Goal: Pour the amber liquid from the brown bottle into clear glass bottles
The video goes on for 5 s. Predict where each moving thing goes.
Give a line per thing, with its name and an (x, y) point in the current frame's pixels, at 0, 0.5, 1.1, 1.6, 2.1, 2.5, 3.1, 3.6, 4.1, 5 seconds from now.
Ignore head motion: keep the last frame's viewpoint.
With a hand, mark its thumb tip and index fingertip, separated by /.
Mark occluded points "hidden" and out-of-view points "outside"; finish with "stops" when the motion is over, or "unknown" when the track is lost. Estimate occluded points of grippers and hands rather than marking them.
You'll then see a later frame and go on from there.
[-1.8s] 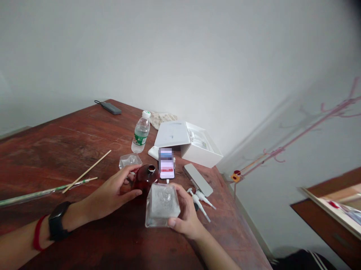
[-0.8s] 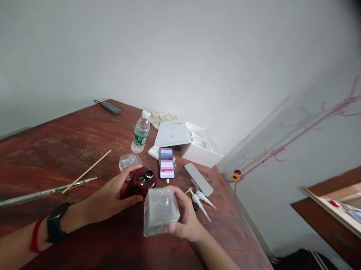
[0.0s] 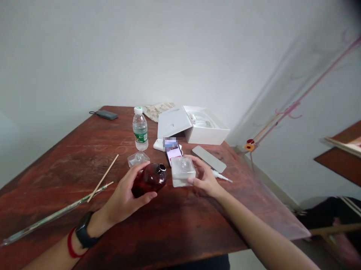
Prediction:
large square clear glass bottle: (183, 172) (178, 172) (179, 174) (178, 172) (177, 172) (174, 175) (174, 173) (174, 175) stops
left hand: (154, 190)/(148, 163) (154, 193)/(149, 166) (148, 202)/(147, 172) (143, 185)/(142, 165) (143, 187)/(142, 165) (148, 186)/(146, 163) (148, 183)/(146, 163) stops
right hand: (185, 182)/(183, 159) (183, 184)/(179, 161) (183, 186)/(181, 163) (181, 183)/(179, 162) (178, 181)/(177, 163) (177, 186)/(175, 163) (175, 184)/(175, 162) (175, 185)/(174, 163) stops

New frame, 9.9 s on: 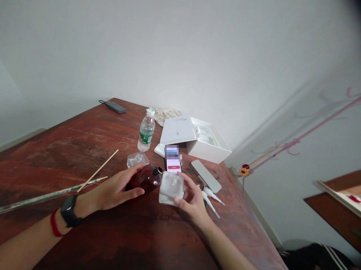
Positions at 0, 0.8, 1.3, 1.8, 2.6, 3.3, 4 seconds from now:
large square clear glass bottle: (171, 189) (172, 188) (172, 188) (171, 188) (182, 183) stops
left hand: (142, 190)/(147, 166) (145, 190)/(148, 165) (143, 193)/(148, 165) (143, 194)/(148, 166) (147, 196)/(149, 166) stops
right hand: (173, 202)/(176, 176) (173, 202)/(176, 176) (174, 202)/(177, 176) (174, 202)/(177, 176) (185, 191)/(189, 170) (191, 192)/(187, 170) (193, 190)/(187, 169)

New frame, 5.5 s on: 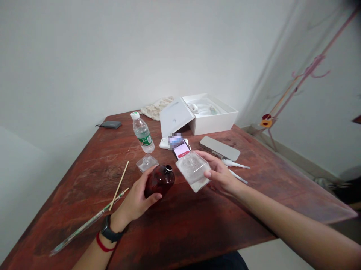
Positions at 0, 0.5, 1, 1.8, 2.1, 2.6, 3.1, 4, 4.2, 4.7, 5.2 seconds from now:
brown bottle: (160, 181) (160, 182) (160, 182) (161, 183) (162, 187) (162, 189) (163, 190) (164, 191) (163, 192) (162, 191) (162, 189)
large square clear glass bottle: (193, 171) (193, 172) (194, 172) (195, 175) (197, 179) (197, 179) (196, 179) (196, 179) (194, 179) (191, 178) (188, 175)
left hand: (162, 195)/(157, 168) (162, 195)/(157, 167) (162, 196)/(158, 167) (164, 199)/(160, 168) (166, 205)/(162, 170) (169, 204)/(165, 172) (171, 208)/(167, 173) (171, 209)/(167, 172) (171, 209)/(167, 173) (169, 210)/(165, 172) (169, 209)/(164, 172)
right hand: (203, 175)/(192, 155) (203, 173)/(191, 155) (202, 174)/(190, 155) (204, 174)/(190, 158) (206, 179)/(191, 160) (204, 182)/(191, 161) (201, 187)/(188, 161) (202, 191)/(189, 164) (201, 190)/(188, 164) (197, 188)/(183, 162) (194, 185)/(179, 161)

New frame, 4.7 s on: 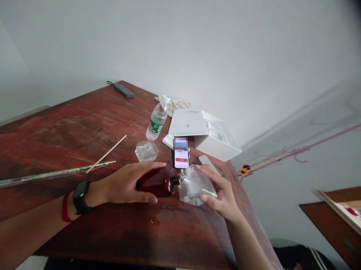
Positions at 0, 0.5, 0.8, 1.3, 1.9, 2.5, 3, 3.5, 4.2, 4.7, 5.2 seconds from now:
large square clear glass bottle: (196, 186) (196, 182) stops
right hand: (198, 198)/(195, 168) (198, 194)/(192, 165) (197, 192)/(193, 162) (197, 191)/(191, 162) (198, 192)/(192, 161) (199, 194)/(192, 161) (199, 194)/(192, 162) (198, 194)/(192, 162) (197, 197)/(192, 162) stops

